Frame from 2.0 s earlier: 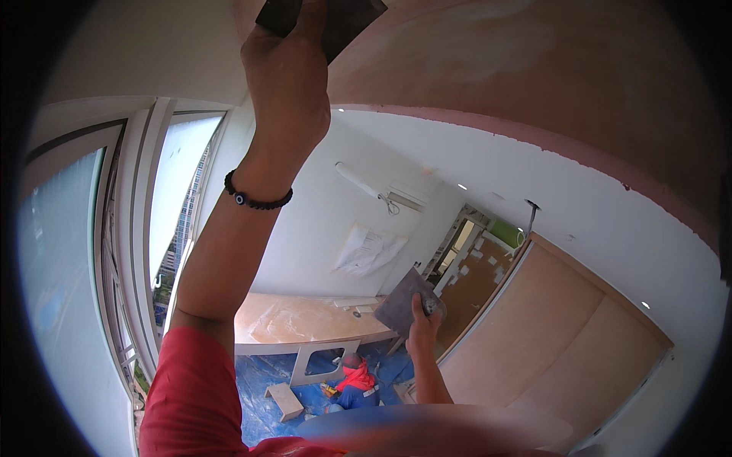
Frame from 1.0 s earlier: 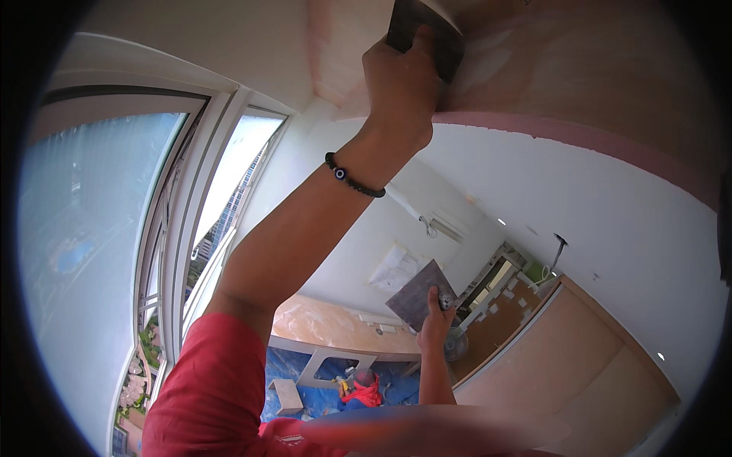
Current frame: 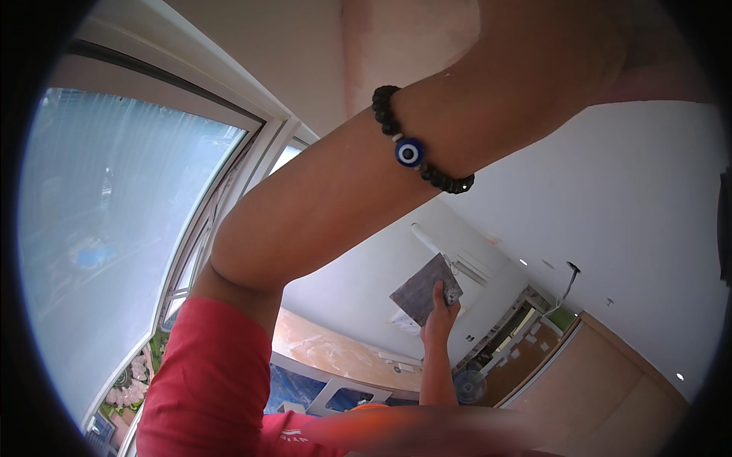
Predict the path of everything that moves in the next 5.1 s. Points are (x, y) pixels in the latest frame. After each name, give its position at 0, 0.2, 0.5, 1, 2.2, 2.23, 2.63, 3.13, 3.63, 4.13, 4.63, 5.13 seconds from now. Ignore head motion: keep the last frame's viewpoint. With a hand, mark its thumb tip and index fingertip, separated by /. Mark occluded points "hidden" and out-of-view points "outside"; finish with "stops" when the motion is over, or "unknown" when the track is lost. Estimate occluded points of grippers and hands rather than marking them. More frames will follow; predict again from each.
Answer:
dark metal putty scraper: (336, 139) (313, 156) (278, 185) (233, 263) (124, 327) (121, 324) (105, 345) hidden hidden hidden hidden hidden
dark metal putty scraper: (427, 290) (416, 287) (363, 280) (276, 280) (164, 263) (157, 259) (117, 266) (102, 332) (106, 372) (109, 363) (113, 360) (117, 357)
left hand: outside/(557, 3) outside/(463, 6) (256, 194)/(263, 172) (227, 278)/(227, 263) (132, 324)/(114, 316) (115, 314)/(93, 304) (92, 338)/(87, 342) unknown
right hand: (440, 283)/(437, 281) (430, 278)/(429, 275) (379, 268)/(369, 261) (289, 265)/(276, 263) (172, 248)/(166, 243) (165, 247)/(161, 241) (116, 268)/(108, 254) (97, 310)/(91, 321) (97, 347)/(89, 358) (102, 339)/(92, 348) (105, 335)/(95, 343) (110, 330)/(99, 338)

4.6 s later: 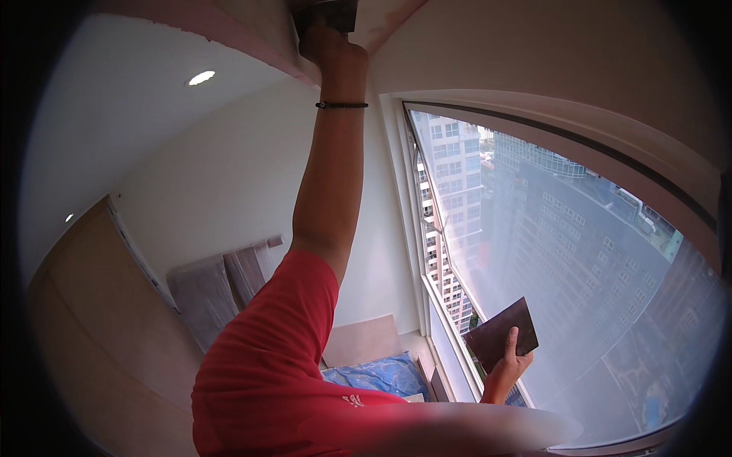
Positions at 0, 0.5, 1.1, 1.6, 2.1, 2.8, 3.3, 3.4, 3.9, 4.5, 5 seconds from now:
dark metal putty scraper: (325, 14) (289, 9) (315, 14) (280, 6) (339, 41) (381, 124) (316, 23) (316, 20) (302, 5) (505, 278) (430, 162)
dark metal putty scraper: (502, 335) (502, 336) (503, 339) (502, 337) (502, 338) (519, 323) (506, 332) (508, 334) stops
left hand: (316, 15)/(314, 9) outside (303, 11)/(305, 4) outside (319, 37)/(326, 23) (363, 124)/(382, 125) (305, 12)/(316, 4) (304, 9)/(314, 0) outside (485, 313)/(530, 262) (412, 181)/(459, 162)
right hand: (516, 329)/(516, 325) (517, 331)/(517, 326) (518, 332)/(517, 327) (518, 331)/(519, 327) (523, 331)/(521, 325) (542, 315)/(530, 307) (530, 324)/(519, 314) (532, 326)/(520, 317) (538, 332)/(528, 322) (532, 326)/(518, 315) (532, 325)/(520, 318)

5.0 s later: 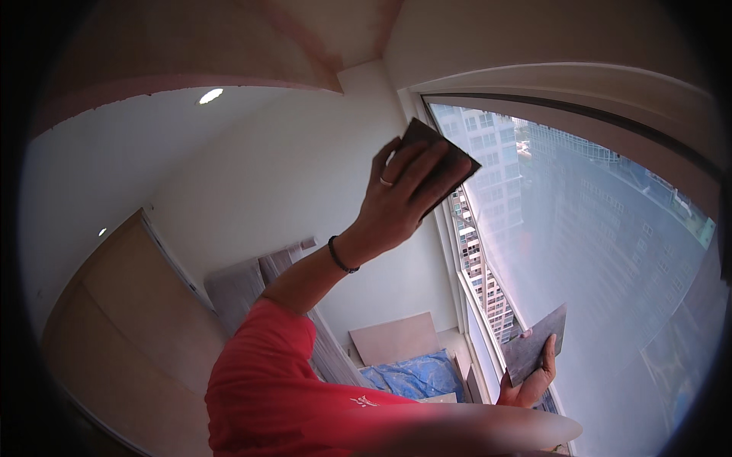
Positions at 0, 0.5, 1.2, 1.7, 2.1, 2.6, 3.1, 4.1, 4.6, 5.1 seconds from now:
dark metal putty scraper: (435, 167) (375, 56) (417, 295) (429, 317) (421, 285) (449, 279) (446, 234) outside hidden hidden
dark metal putty scraper: (535, 345) (524, 341) (517, 316) (502, 308) (472, 320) (489, 297) (527, 251) outside outside outside
left hand: (420, 188)/(463, 166) (365, 74)/(383, 30) (407, 285)/(414, 284) (423, 300)/(430, 297) (410, 286)/(417, 271) (437, 289)/(457, 284) (433, 214)/(446, 215) outside outside outside
right hand: (555, 336)/(544, 328) (544, 332)/(532, 322) (544, 315)/(532, 302) (521, 307)/(519, 296) (494, 309)/(484, 306) (505, 288)/(496, 282) (551, 264)/(552, 247) outside outside outside

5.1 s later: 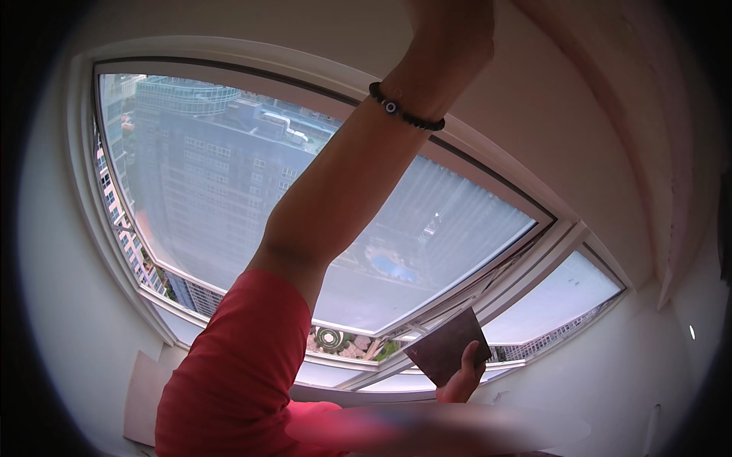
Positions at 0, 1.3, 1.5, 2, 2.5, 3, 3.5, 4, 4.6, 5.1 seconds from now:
dark metal putty scraper: hidden hidden (564, 155) (442, 369) (333, 329) (312, 326) (181, 157) hidden hidden hidden
dark metal putty scraper: (450, 347) (485, 395) (485, 392) (457, 356) (416, 325) (376, 283) (331, 298) (356, 298) (362, 299) (364, 302)
left hand: outside (588, 54)/(594, 49) (564, 142)/(568, 129) (423, 391)/(458, 382) (327, 319)/(332, 313) (291, 311)/(295, 306) (154, 167)/(166, 145) outside outside outside
right hand: (477, 341)/(474, 341) (514, 395)/(506, 395) (513, 390)/(501, 382) (454, 360)/(436, 355) (431, 314)/(415, 310) (410, 278)/(386, 261) (343, 283)/(335, 280) (373, 281)/(376, 283) (381, 283)/(384, 287) (386, 285)/(388, 288)

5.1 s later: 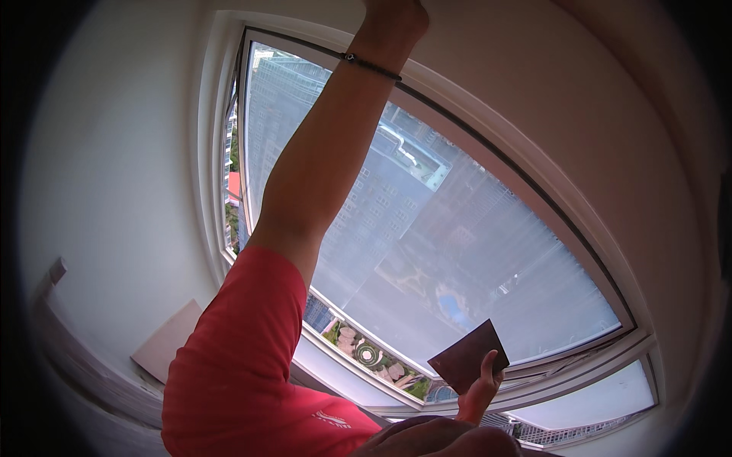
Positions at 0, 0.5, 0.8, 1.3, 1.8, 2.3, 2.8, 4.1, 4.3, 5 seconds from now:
dark metal putty scraper: hidden hidden hidden hidden hidden hidden (339, 259) (469, 422) (494, 429) (544, 439)
dark metal putty scraper: (470, 358) (471, 356) (471, 355) (470, 352) (471, 351) (471, 351) (416, 345) outside outside outside
left hand: outside outside outside outside outside outside (309, 257)/(327, 221) (474, 413)/(473, 411) (497, 418)/(495, 418) (552, 428)/(549, 432)
right hand: (497, 350)/(492, 351) (498, 350)/(494, 351) (498, 348)/(493, 348) (497, 345)/(494, 346) (498, 345)/(496, 345) (498, 344)/(496, 348) (439, 340)/(424, 333) outside outside outside

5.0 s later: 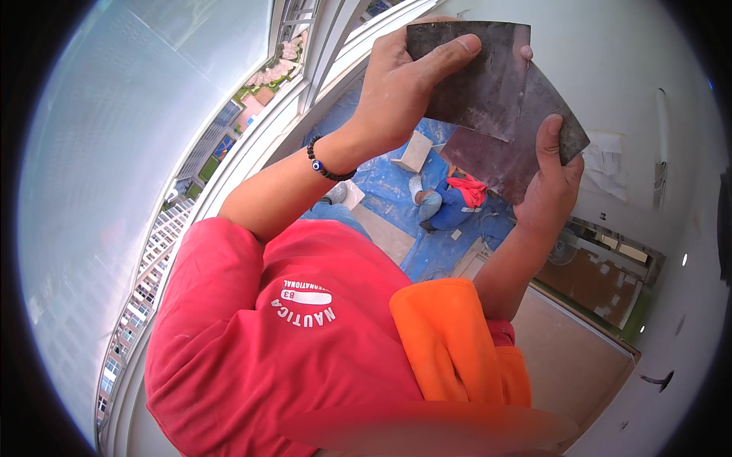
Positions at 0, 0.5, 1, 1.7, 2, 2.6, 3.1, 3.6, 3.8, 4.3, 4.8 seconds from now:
dark metal putty scraper: (471, 75) outside hidden hidden hidden hidden hidden hidden hidden hidden (655, 40)
dark metal putty scraper: (520, 137) (572, 252) hidden hidden hidden hidden hidden hidden hidden hidden (673, 191)
right hand: (561, 121)/(546, 111) (600, 263)/(590, 258) unknown

